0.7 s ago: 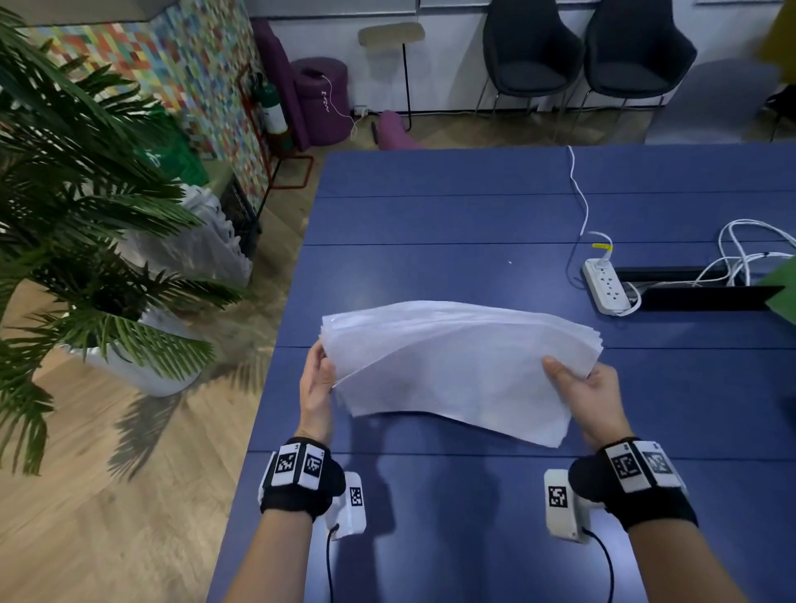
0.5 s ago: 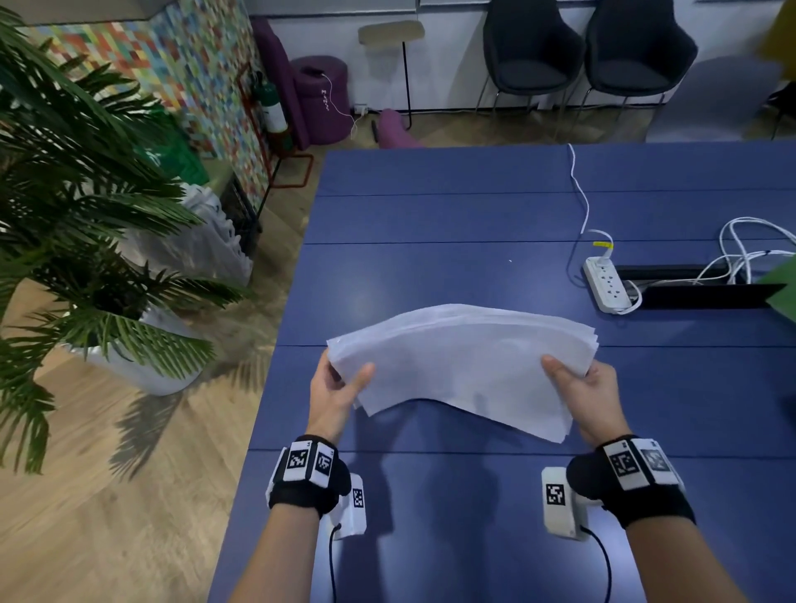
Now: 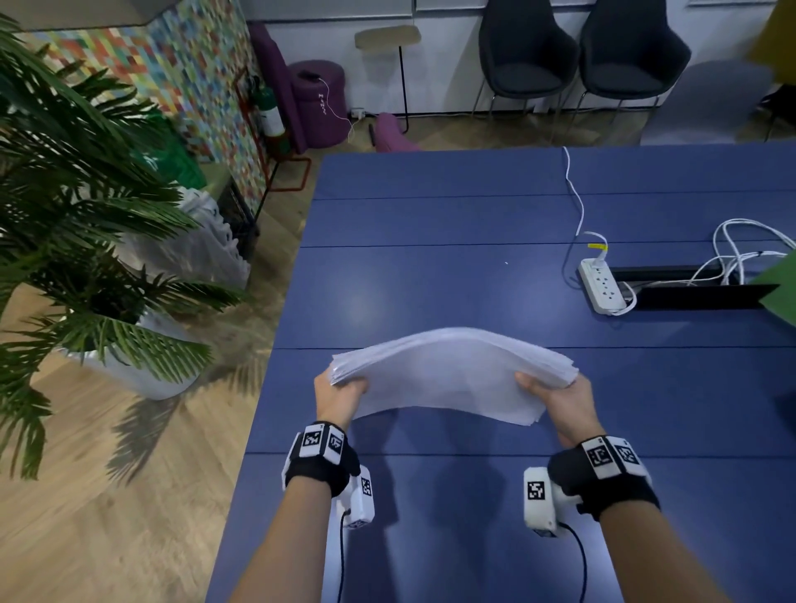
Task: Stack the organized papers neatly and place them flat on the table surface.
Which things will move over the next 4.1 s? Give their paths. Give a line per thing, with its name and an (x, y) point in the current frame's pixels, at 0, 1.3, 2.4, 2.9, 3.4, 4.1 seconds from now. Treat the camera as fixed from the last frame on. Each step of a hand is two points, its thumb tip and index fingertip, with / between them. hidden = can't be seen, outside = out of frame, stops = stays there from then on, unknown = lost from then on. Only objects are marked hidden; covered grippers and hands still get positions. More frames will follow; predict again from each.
stack of white papers: (453, 373) (439, 326) (448, 349) (444, 346) stops
left hand: (363, 386)/(368, 367) (377, 341)/(358, 315) (395, 268)/(354, 282) (380, 285)/(361, 278) (372, 329)/(361, 297) (388, 368)/(394, 358)
right hand: (517, 379)/(526, 355) (510, 354)/(508, 354) (515, 312)/(488, 288) (508, 309)/(538, 266) (491, 323)/(492, 296) (480, 349)/(486, 332)

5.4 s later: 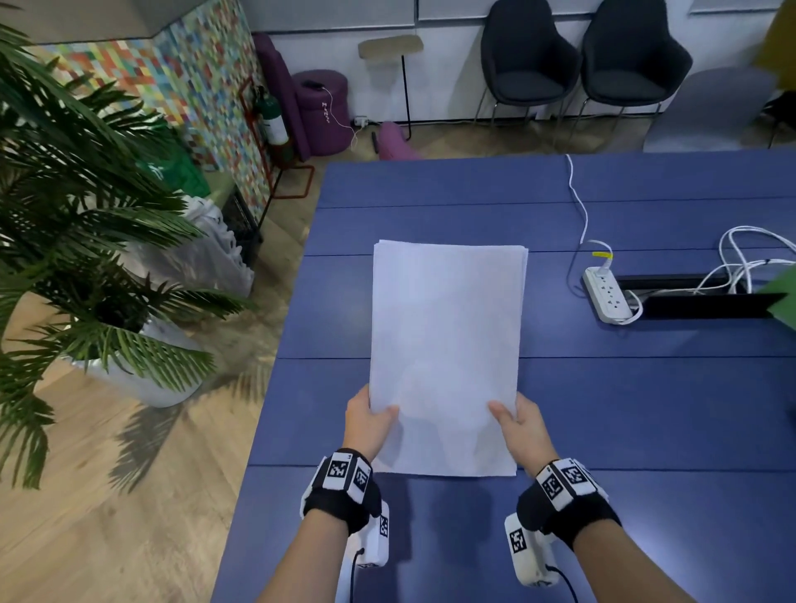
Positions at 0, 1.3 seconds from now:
stack of white papers: (448, 358) (449, 382)
left hand: (393, 410)/(396, 391) (419, 465)/(382, 404)
right hand: (493, 404)/(485, 390) (508, 431)/(513, 407)

